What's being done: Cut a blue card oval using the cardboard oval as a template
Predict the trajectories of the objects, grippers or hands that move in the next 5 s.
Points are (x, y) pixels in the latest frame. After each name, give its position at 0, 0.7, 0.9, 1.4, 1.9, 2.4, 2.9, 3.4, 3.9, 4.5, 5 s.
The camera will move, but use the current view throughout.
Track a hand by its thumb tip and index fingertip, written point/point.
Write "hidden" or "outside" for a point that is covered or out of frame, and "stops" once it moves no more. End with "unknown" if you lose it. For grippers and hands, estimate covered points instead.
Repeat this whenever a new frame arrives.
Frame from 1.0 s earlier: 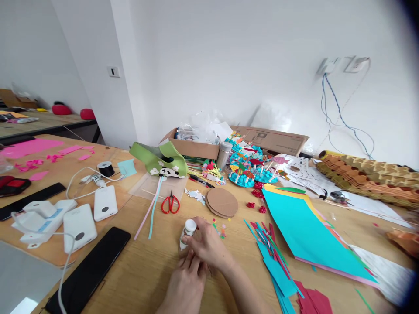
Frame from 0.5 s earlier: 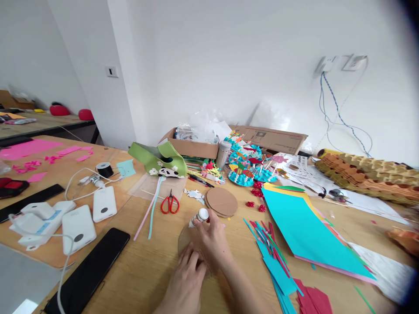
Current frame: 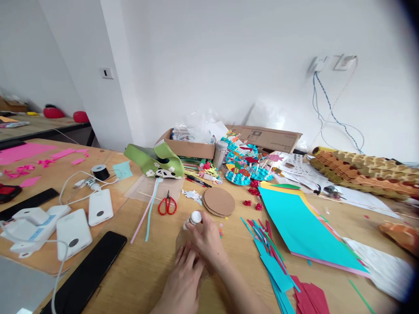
white glue bottle: (193, 221) (197, 217) (206, 214) (198, 216) (207, 215) (205, 217) (197, 220) (200, 219) (203, 219) (204, 220) (211, 216)
brown cardboard oval: (190, 248) (192, 245) (196, 247) (195, 248) (196, 253) (196, 255) (193, 258) (194, 260) (193, 263) (193, 262) (181, 243)
left hand: (193, 282)/(207, 260) (198, 279)/(204, 267) (198, 278)/(202, 270) (194, 278)/(201, 255) (204, 284)/(198, 261) (207, 285)/(198, 260) (210, 286)/(197, 256) (207, 292)/(196, 256) (209, 297)/(195, 258) (209, 295)/(196, 256) (168, 274)/(190, 252)
right hand: (193, 222)/(195, 221) (198, 218)/(202, 219) (201, 216)/(204, 216) (198, 218)/(202, 218) (202, 217)/(206, 217) (200, 218)/(204, 219) (197, 222)/(199, 220) (198, 222)/(201, 220) (198, 223)/(202, 222) (201, 223)/(206, 222) (208, 219)/(212, 218)

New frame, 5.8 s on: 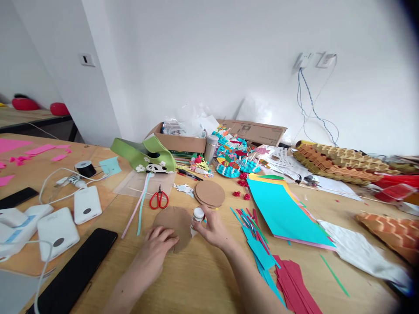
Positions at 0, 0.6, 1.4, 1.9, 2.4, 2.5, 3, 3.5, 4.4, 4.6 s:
white glue bottle: (197, 220) (195, 221) (193, 225) (199, 217) (197, 218) (191, 224) (199, 214) (199, 212) (184, 231) (180, 234)
left hand: (159, 255)/(180, 241) (157, 256)/(179, 241) (170, 244)/(177, 244) (172, 245)/(177, 244) (172, 245)/(176, 243) (172, 245)/(176, 243) (171, 245)/(176, 244) (171, 245)/(176, 244) (159, 243)/(173, 243) (160, 244)/(172, 245)
right hand: (196, 222)/(198, 221) (192, 226)/(194, 222) (190, 231)/(191, 226) (196, 220)/(200, 219) (193, 223)/(196, 221) (191, 225)/(194, 222) (197, 218)/(201, 217) (197, 215)/(199, 212) (181, 237)/(184, 233) (180, 240)/(181, 235)

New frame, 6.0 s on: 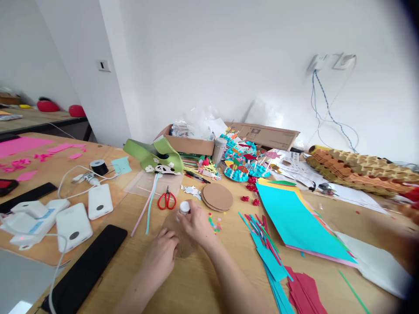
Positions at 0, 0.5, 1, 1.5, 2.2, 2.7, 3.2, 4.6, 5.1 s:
white glue bottle: (183, 210) (190, 209) (177, 214) (193, 205) (200, 204) (186, 213) (181, 215) (180, 222) (183, 225)
left hand: (172, 248)/(180, 249) (175, 248)/(180, 252) (174, 247)/(180, 248) (176, 247)/(179, 252) (176, 246)/(179, 251) (177, 250)/(181, 254) (177, 259)/(180, 252) (177, 258)/(177, 268) (177, 261)/(177, 267)
right hand: (182, 214)/(185, 210) (187, 213)/(190, 211) (178, 219)/(179, 213) (188, 210)/(190, 208) (194, 206)/(198, 206) (186, 216)/(189, 213) (178, 221)/(180, 217) (178, 232)/(179, 224) (178, 232)/(179, 225)

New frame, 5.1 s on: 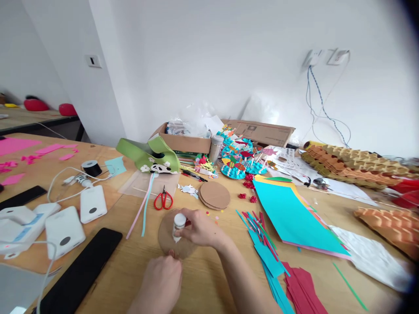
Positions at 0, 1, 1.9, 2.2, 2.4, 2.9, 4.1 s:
white glue bottle: (179, 226) (182, 232) (189, 205) (188, 200) (181, 196) (185, 196) (198, 200)
left hand: (174, 263)/(174, 269) (175, 262)/(175, 268) (176, 256)/(176, 265) (174, 251)/(176, 259) (174, 252)/(177, 262) (174, 252)/(177, 262) (167, 232)/(169, 226)
right hand: (174, 234)/(175, 226) (181, 239)/(182, 231) (186, 208)/(189, 204) (183, 202)/(187, 201) (178, 200)/(183, 198) (182, 199)/(186, 198) (201, 195)/(201, 197)

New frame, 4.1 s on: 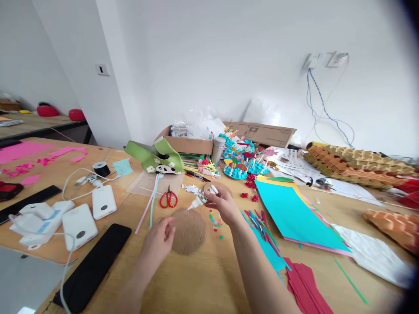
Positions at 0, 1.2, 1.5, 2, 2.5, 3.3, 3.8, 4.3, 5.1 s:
white glue bottle: (203, 197) (207, 199) (223, 207) (228, 226) (226, 248) (224, 251) (219, 252) (210, 258) (219, 251)
brown cardboard oval: (187, 231) (199, 245) (198, 244) (198, 244) (198, 244) (200, 243) stops
left hand: (173, 227)/(176, 222) (179, 227)/(182, 236) (174, 233)/(174, 219) (178, 240)/(178, 215) (176, 239)/(183, 220) (177, 245)/(197, 240) (184, 243)/(199, 246) (185, 243)/(199, 245) (181, 245)/(199, 243)
right hand: (205, 192)/(206, 195) (211, 194)/(210, 195) (228, 201)/(226, 202) (232, 220)/(232, 222) (225, 250)/(227, 248) (218, 258)/(224, 256) (212, 261)/(216, 259) (211, 265)/(213, 259) (216, 256)/(220, 255)

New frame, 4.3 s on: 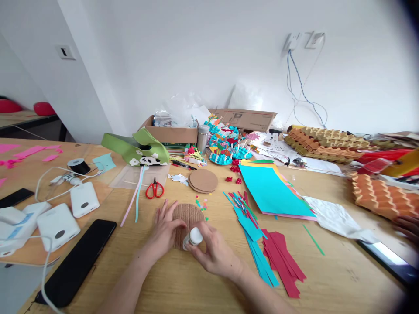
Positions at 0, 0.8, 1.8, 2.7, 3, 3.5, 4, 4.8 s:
white glue bottle: (193, 238) (202, 231) (204, 227) (211, 223) (216, 213) (216, 212) (213, 203) (197, 192)
right hand: (194, 244)/(196, 238) (199, 236)/(202, 234) (203, 230)/(207, 228) (208, 227)/(211, 225) (212, 218)/(214, 215) (211, 214)/(215, 214) (208, 203)/(213, 204) (194, 194)/(199, 195)

